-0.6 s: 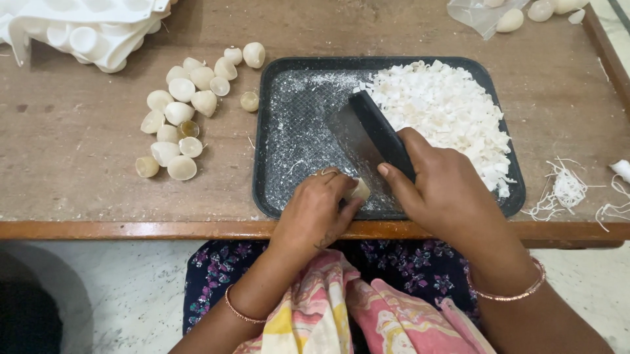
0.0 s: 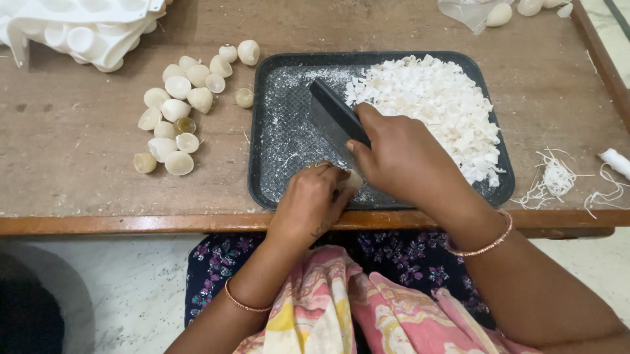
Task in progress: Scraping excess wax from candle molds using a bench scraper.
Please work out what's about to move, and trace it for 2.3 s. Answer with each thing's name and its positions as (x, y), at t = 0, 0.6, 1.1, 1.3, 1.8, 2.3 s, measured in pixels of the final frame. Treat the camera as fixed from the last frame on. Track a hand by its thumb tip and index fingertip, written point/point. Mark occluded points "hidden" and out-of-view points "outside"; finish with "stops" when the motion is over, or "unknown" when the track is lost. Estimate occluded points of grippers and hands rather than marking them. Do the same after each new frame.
bench scraper with black handle: (340, 120) (356, 136) (343, 136) (330, 133) (348, 117) (379, 146)
right hand: (352, 147)/(365, 129) (369, 165)/(381, 138) (360, 162)/(369, 139) (346, 155)/(357, 135) (357, 128)/(364, 108) (388, 168)/(394, 146)

